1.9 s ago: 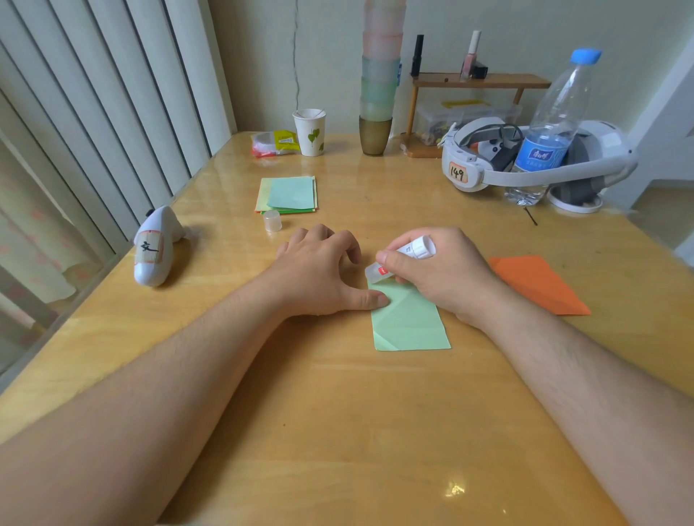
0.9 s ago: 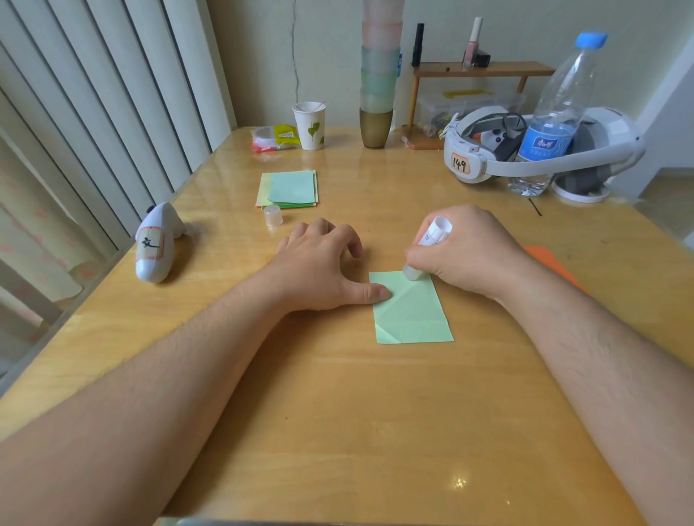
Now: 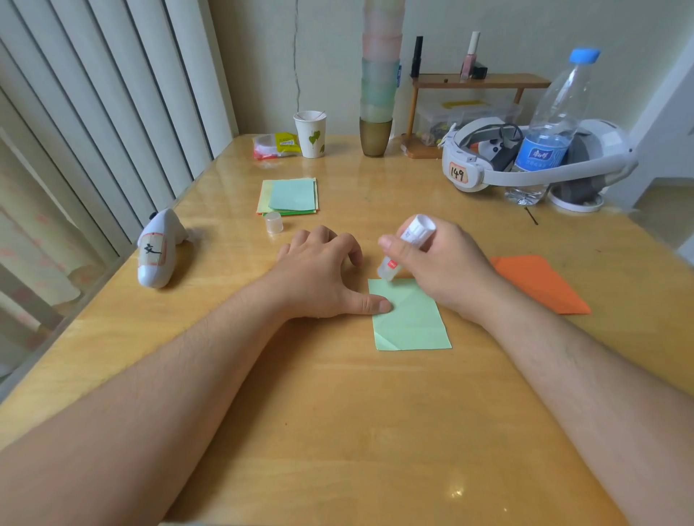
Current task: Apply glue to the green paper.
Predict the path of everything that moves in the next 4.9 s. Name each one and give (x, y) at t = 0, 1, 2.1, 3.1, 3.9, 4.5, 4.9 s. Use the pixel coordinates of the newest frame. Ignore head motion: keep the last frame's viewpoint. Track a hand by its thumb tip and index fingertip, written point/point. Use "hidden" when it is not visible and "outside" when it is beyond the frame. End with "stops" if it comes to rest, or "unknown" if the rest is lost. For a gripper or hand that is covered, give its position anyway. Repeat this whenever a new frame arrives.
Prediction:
white glue stick: (406, 247) (424, 253) (391, 259) (428, 255) (395, 261) (416, 264) (433, 264)
right hand: (382, 236)/(397, 254) (401, 249)/(426, 260) (363, 258)/(387, 266) (406, 252)/(433, 261) (366, 259)/(392, 266) (392, 262)/(419, 266) (409, 260)/(434, 268)

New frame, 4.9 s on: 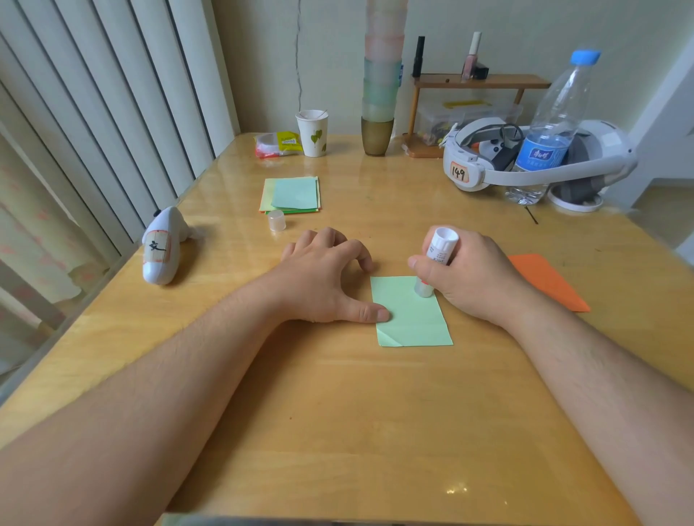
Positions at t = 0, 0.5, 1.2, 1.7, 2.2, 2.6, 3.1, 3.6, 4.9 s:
white glue stick: (435, 261) (443, 251) (394, 266) (427, 265) (438, 264) (439, 257) (409, 263) (396, 272) (409, 265)
right hand: (411, 258)/(436, 266) (419, 240)/(437, 253) (369, 267)/(391, 272) (403, 264)/(426, 268) (416, 261)/(437, 269) (414, 247)/(432, 262) (383, 259)/(405, 263) (371, 274)/(397, 274) (380, 263)/(404, 266)

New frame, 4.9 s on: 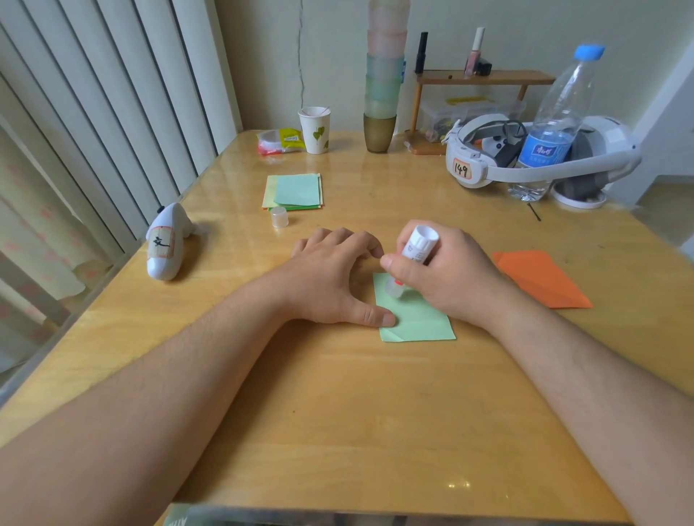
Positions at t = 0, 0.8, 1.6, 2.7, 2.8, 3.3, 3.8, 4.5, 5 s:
white glue stick: (411, 261) (435, 269) (432, 256) (437, 274) (441, 273) (447, 270) (412, 274) (412, 280) (444, 277)
left hand: (395, 320)/(380, 259) (394, 322)/(380, 260) (394, 325)/(382, 261) (393, 329)/(383, 262) stops
right hand: (382, 259)/(406, 262) (409, 272)/(437, 270) (405, 249)/(430, 259) (415, 278)/(435, 275) (417, 277)/(440, 274) (422, 274)/(431, 281) (390, 271)/(400, 275) (389, 280)/(411, 281) (423, 280)/(443, 277)

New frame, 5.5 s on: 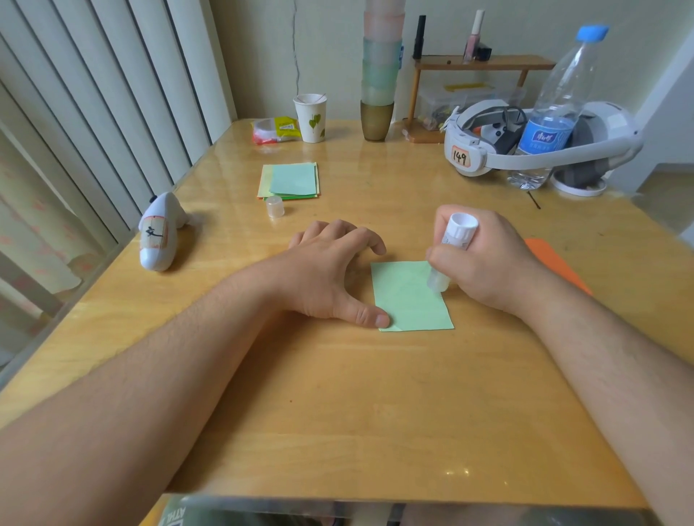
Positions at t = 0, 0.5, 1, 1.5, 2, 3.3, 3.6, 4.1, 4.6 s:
white glue stick: (451, 252) (398, 274) (422, 270) (445, 270) (435, 256) (429, 272) (445, 274) (468, 253) (402, 280)
right hand: (432, 251)/(450, 253) (376, 278)/(399, 273) (400, 277)/(419, 271) (430, 277)/(444, 269) (414, 258)/(429, 256) (413, 281)/(429, 273) (433, 281)/(442, 273) (446, 252)/(462, 255) (378, 275)/(404, 277)

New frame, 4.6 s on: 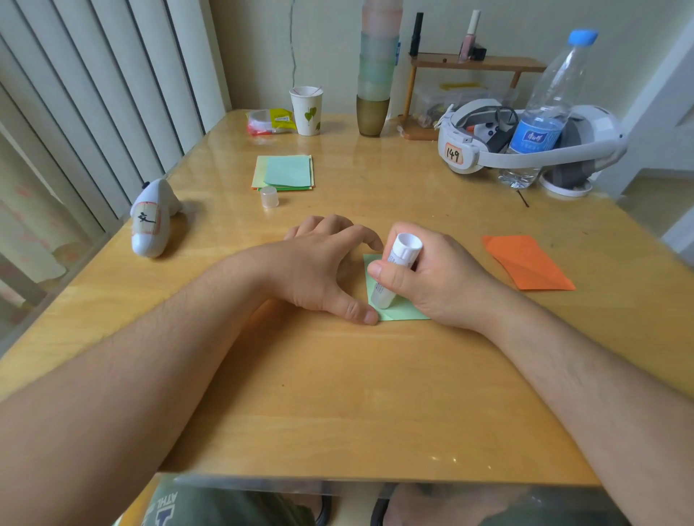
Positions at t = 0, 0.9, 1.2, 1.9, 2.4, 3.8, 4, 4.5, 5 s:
white glue stick: (395, 270) (434, 270) (440, 271) (405, 271) (399, 277) (398, 280) (394, 284) (427, 282) (453, 274)
left hand: (377, 321)/(382, 248) (378, 320)/(386, 245) (377, 318)/(386, 244) (368, 280)/(372, 234) (372, 290)/(373, 235) (372, 285)/(375, 237) (374, 291)/(374, 239) (376, 296)/(376, 241) (373, 304)/(380, 242)
right hand: (371, 265)/(396, 268) (409, 271)/(432, 267) (422, 270)/(439, 268) (381, 270)/(403, 269) (375, 280)/(399, 275) (375, 279)/(397, 279) (371, 284)/(391, 284) (409, 286)/(425, 280) (437, 276)/(451, 274)

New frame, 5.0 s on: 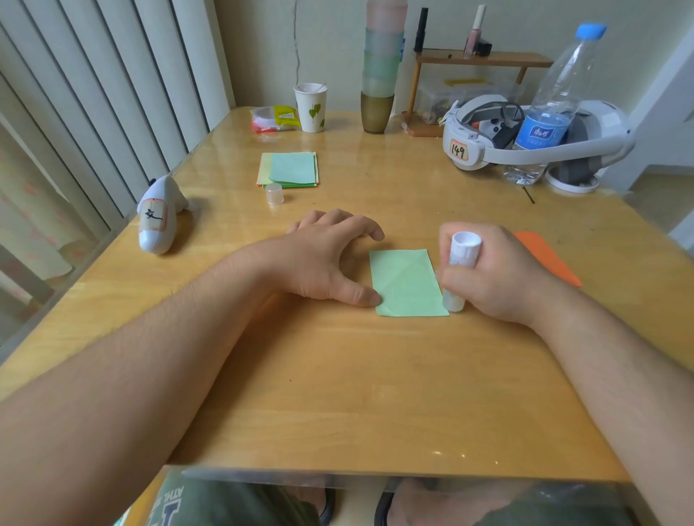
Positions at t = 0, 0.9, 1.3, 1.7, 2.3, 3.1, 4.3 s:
white glue stick: (460, 270) (382, 244) (378, 230) (380, 222) (381, 223) (390, 263) (397, 267)
left hand: (379, 301)/(385, 239) (382, 298)/(363, 221) (379, 299)/(365, 220) (379, 297)/(366, 218) (371, 291)/(363, 219) (349, 258)/(359, 222) (363, 263)/(361, 226)
right hand: (444, 272)/(458, 271) (364, 244)/(386, 240) (357, 230)/(382, 229) (358, 222)/(381, 221) (359, 218)/(389, 223) (365, 266)/(396, 261) (377, 270)/(396, 269)

